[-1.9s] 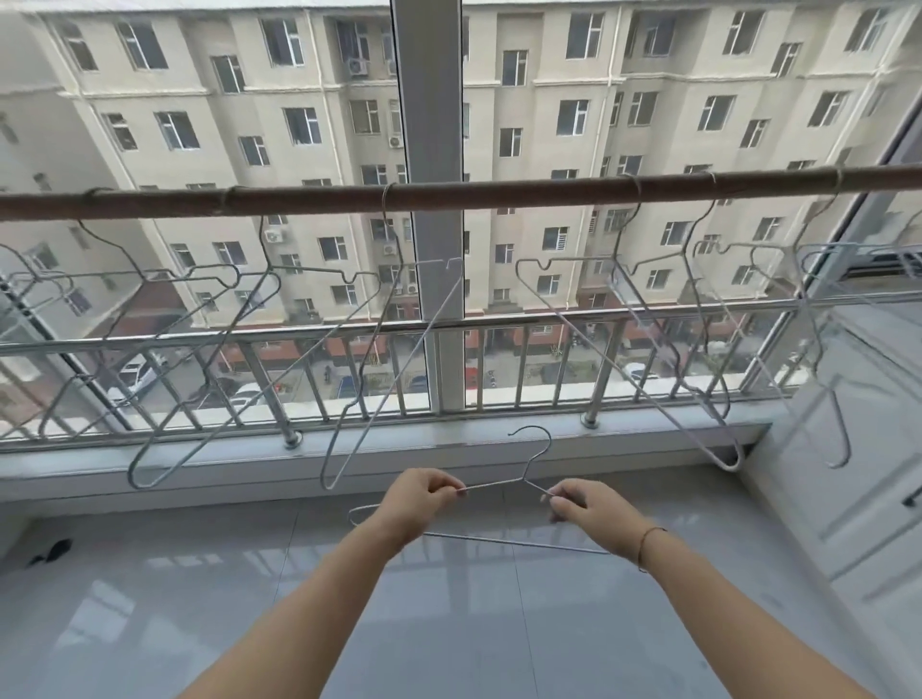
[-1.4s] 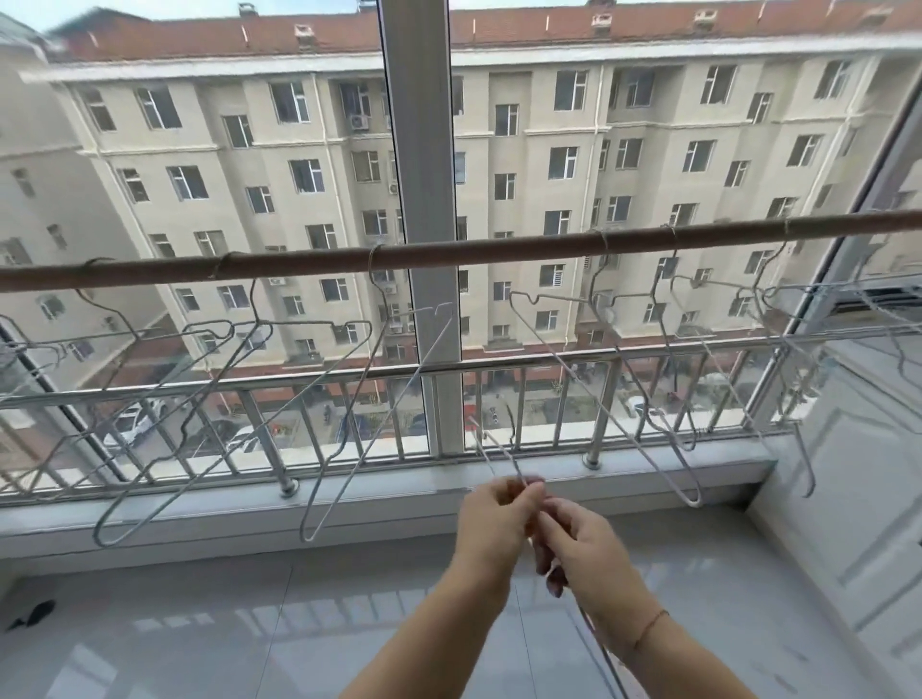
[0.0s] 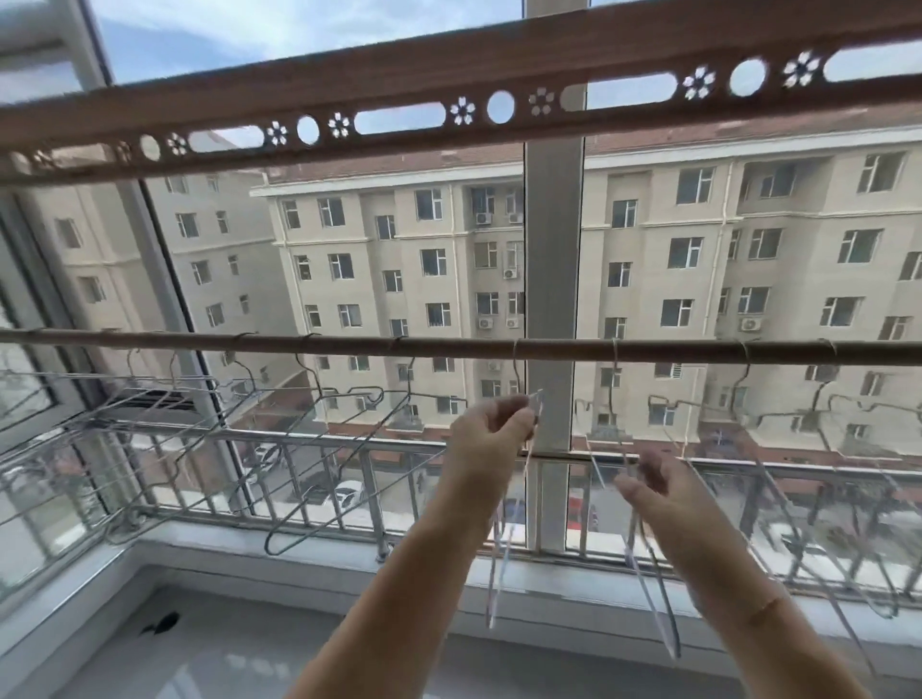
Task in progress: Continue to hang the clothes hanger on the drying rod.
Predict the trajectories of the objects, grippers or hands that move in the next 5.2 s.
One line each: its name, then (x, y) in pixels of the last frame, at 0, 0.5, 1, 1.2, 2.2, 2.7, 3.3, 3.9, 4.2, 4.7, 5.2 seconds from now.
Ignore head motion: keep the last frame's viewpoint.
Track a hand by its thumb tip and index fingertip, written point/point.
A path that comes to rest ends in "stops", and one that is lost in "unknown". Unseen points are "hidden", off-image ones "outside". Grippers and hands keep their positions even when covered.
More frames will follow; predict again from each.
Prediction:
pale green wire hanger: (511, 483) (379, 490) (386, 478) (393, 452) (402, 566) (409, 508) (402, 483) (130, 432) stops
pale pink wire hanger: (375, 454) (375, 454) (375, 454) (375, 454) (375, 454) (375, 454) (375, 454) (305, 440) (157, 408) (130, 427) (134, 416)
left hand: (528, 413)/(534, 399) (358, 440)/(362, 448) (390, 416)/(397, 416) (393, 396)/(396, 398) (364, 527)/(375, 531) (424, 502)/(430, 499) (413, 443)/(424, 445) (250, 420)/(258, 410) (150, 398)/(160, 388) (146, 404)/(156, 405) (169, 389)/(166, 387)
right hand: (610, 477)/(628, 443) (332, 485)/(358, 469) (350, 462)/(337, 452) (359, 439)/(350, 434) (446, 574)/(439, 593) (422, 540)/(400, 529) (406, 480)/(378, 471) (297, 448)/(308, 405) (177, 439)/(172, 409) (109, 447)/(135, 421) (124, 418)/(137, 406)

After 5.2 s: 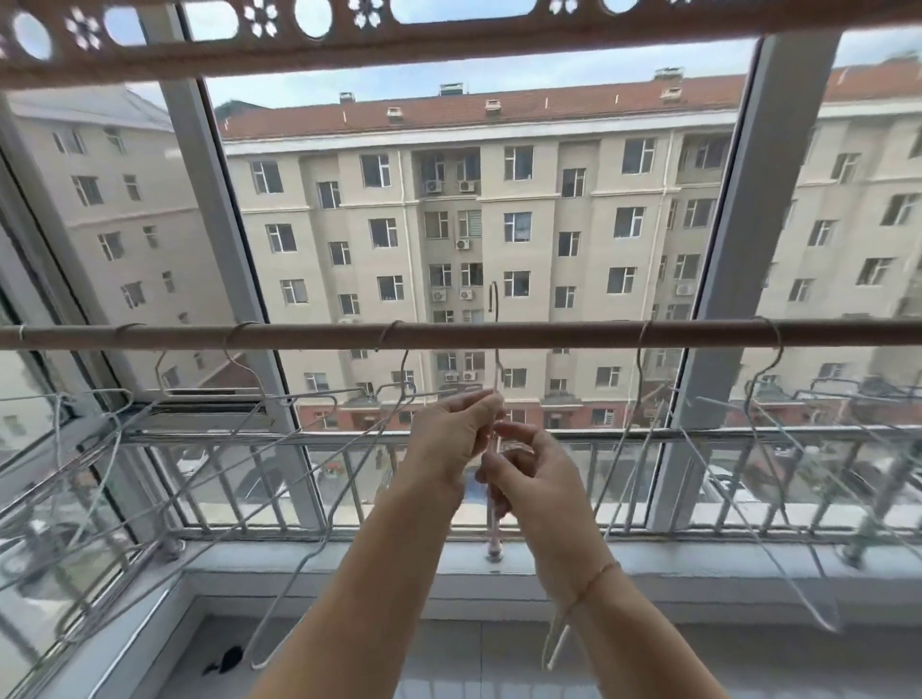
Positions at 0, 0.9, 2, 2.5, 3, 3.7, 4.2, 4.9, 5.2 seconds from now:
pale pink wire hanger: (496, 447) (443, 536) (531, 524) (516, 482) (515, 473) (438, 466) stops
pale lavender wire hanger: (367, 476) (367, 476) (367, 476) (367, 476) (367, 476) (373, 495) (391, 470) (389, 594) (396, 599)
left hand: (504, 400)/(506, 397) (419, 519)/(434, 521) (555, 495)/(564, 505) (554, 423)/(568, 428) (528, 434)/(535, 431) (382, 447)/(390, 443) (401, 422)/(407, 421) (328, 569)/(339, 574) (327, 537)/(330, 533)
right hand: (480, 451)/(486, 430) (531, 519)/(566, 481) (614, 644)/(563, 595) (562, 543)/(540, 503) (554, 539)/(550, 500) (330, 528)/(337, 533) (363, 474)/(364, 485) (429, 566)/(429, 566) (453, 612)/(430, 631)

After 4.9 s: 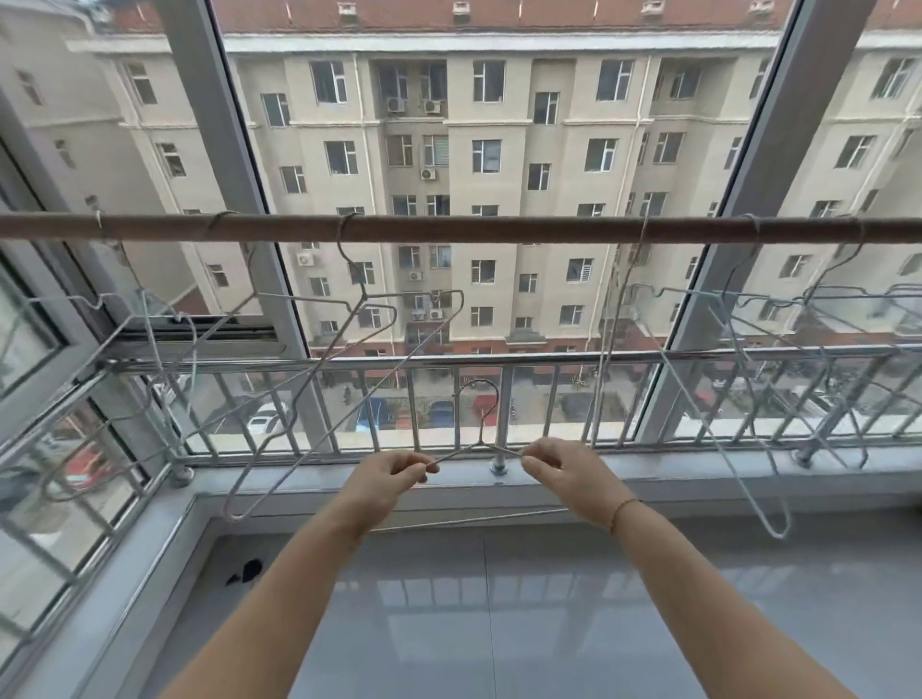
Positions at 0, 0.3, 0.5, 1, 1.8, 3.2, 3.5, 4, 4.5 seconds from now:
pale lavender wire hanger: (475, 487) (486, 490) (501, 483) (529, 402) (488, 393) stops
pale pink wire hanger: (230, 353) (230, 353) (230, 353) (230, 353) (230, 353) (203, 376) (190, 379) (199, 404) (202, 408)
white wire hanger: (158, 353) (158, 353) (158, 353) (158, 353) (158, 353) (128, 351) (113, 353) (64, 371) outside
left hand: (423, 466)/(438, 469) (420, 438)/(421, 435) (497, 435)/(510, 455) (531, 320)/(546, 321) (450, 327)/(459, 326) (187, 385)/(211, 383) (190, 370)/(211, 384) (157, 394)/(165, 383) (205, 355)/(221, 351)
right hand: (522, 458)/(517, 460) (553, 493)/(537, 509) (520, 505)/(499, 504) (527, 394)/(506, 380) (492, 373)/(503, 328) (184, 393)/(163, 382) (181, 366)/(177, 370) (171, 373)/(167, 381) (206, 415)/(160, 406)

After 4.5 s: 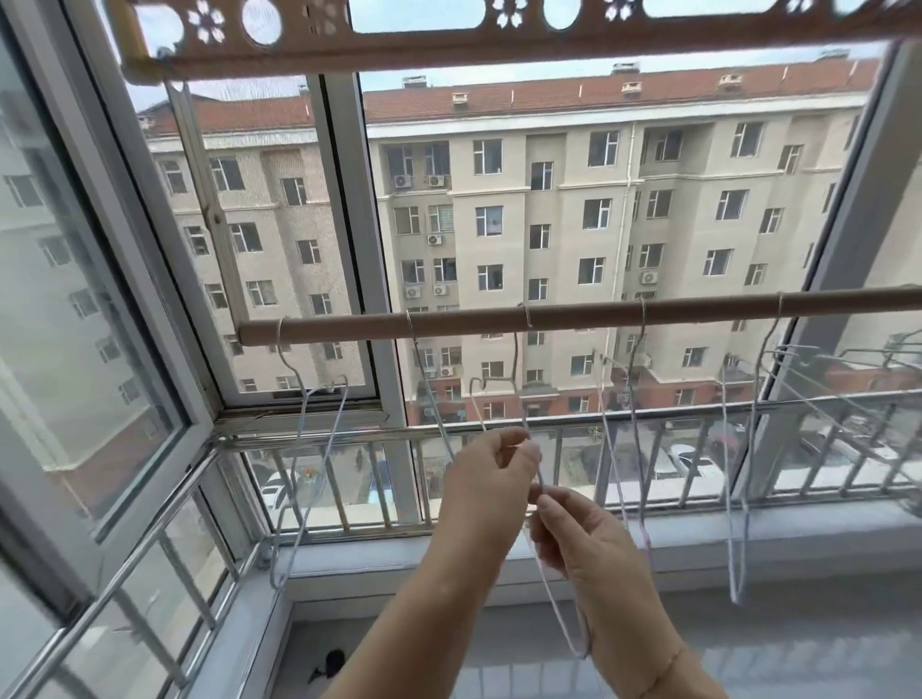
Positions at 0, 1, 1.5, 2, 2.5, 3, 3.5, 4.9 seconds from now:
pale pink wire hanger: (530, 490) (498, 609) (543, 667) (580, 557) (581, 464) (540, 457) stops
white wire hanger: (432, 440) (432, 440) (432, 440) (432, 440) (432, 440) (432, 440) (385, 442) (452, 599)
left hand: (532, 437)/(539, 432) (459, 622)/(476, 624) (440, 606)/(441, 597) (584, 526)/(569, 506) (571, 406)/(566, 395) (490, 419)/(484, 394) (429, 427)/(430, 422) (406, 545)/(398, 529)
right hand: (534, 497)/(513, 491) (553, 576)/(551, 542) (605, 680)/(582, 689) (592, 597)/(563, 574) (583, 450)/(553, 443) (563, 464)/(577, 410) (426, 477)/(436, 442) (504, 596)/(493, 618)

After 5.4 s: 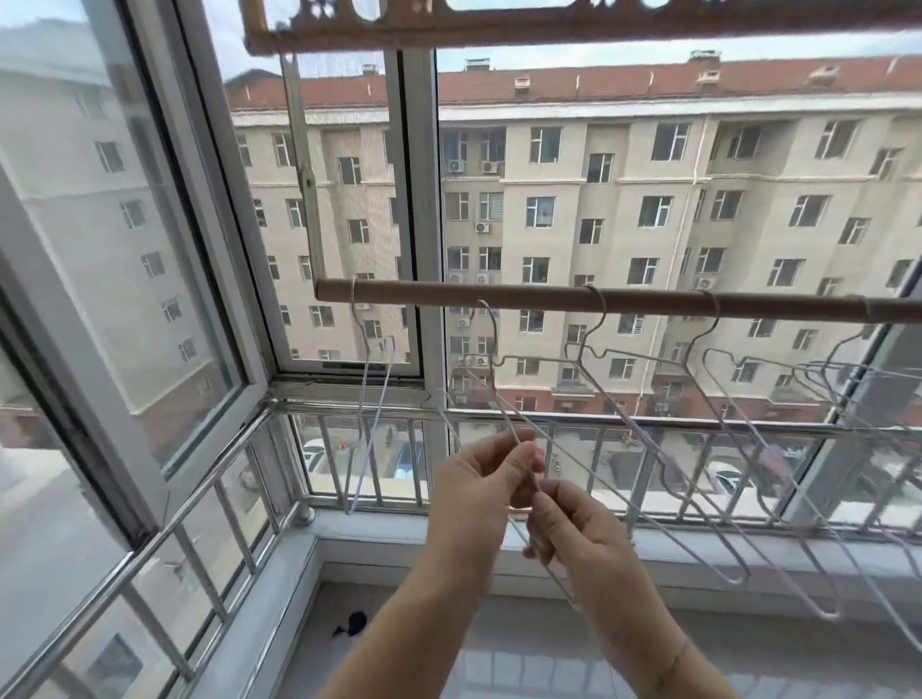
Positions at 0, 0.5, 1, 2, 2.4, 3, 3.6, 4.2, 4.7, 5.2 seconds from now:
pale lilac wire hanger: (713, 454) (713, 454) (713, 454) (713, 454) (713, 454) (713, 454) (713, 454) (687, 467) (661, 470) (680, 442)
pale pink wire hanger: (612, 440) (612, 440) (612, 440) (612, 440) (612, 440) (612, 440) (632, 443) (558, 475) (529, 458) (547, 432)
white wire hanger: (519, 461) (497, 424) (482, 431) (461, 433) (439, 428) (439, 416) stops
pale blue wire hanger: (369, 404) (369, 404) (369, 404) (334, 424) (330, 423) (350, 408) stops
left hand: (533, 448)/(542, 439) (500, 393)/(514, 395) (429, 393)/(419, 367) (331, 376)/(347, 381) (328, 379)/(343, 383) (333, 357)/(294, 328) (633, 410)/(625, 410) (543, 402)/(555, 397) (519, 404)/(527, 396) (665, 392)/(615, 354)
right hand: (529, 497)/(507, 498) (498, 441)/(477, 442) (485, 445)/(478, 435) (451, 345)/(441, 350) (439, 343)/(431, 351) (506, 358)/(513, 328) (753, 395)/(761, 383) (683, 404)/(674, 418) (654, 404)/(641, 414) (891, 410)/(903, 402)

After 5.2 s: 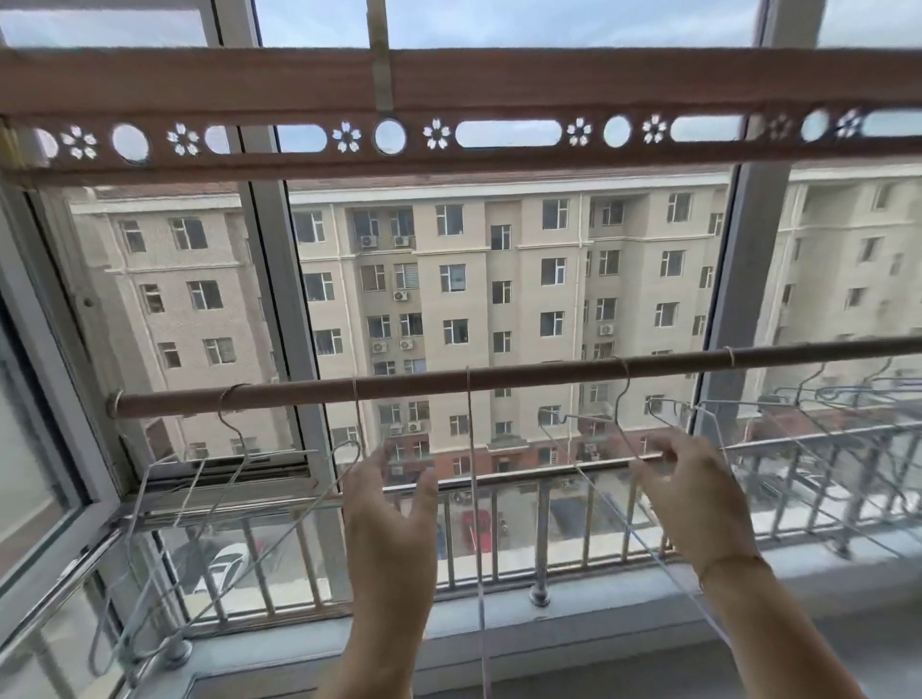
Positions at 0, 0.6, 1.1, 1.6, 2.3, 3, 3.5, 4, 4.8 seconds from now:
white wire hanger: hidden outside outside outside outside outside outside (917, 454) outside
pale green wire hanger: hidden (761, 497) (761, 497) (761, 497) (761, 497) (744, 502) (694, 487) (712, 488) outside
pale pink wire hanger: (728, 461) (790, 467) (708, 469) (620, 486) (633, 475) stops
pale lavender wire hanger: (634, 497) (697, 524) (647, 521) (564, 527) (628, 484) (628, 484) (628, 484) (628, 484) hidden
left hand: (431, 467)/(393, 435) (673, 467)/(678, 469) (623, 454)/(645, 464) (547, 457)/(561, 460) (829, 415)/(825, 405) (838, 456)/(860, 462) (757, 451)/(770, 454) (739, 448)/(768, 457) outside
right hand: (631, 450)/(643, 441) (754, 449)/(753, 451) (682, 450)/(676, 443) (614, 452)/(608, 452) (886, 415)/(878, 401) (899, 440)/(903, 454) (884, 436)/(884, 449) (843, 434)/(852, 447) outside

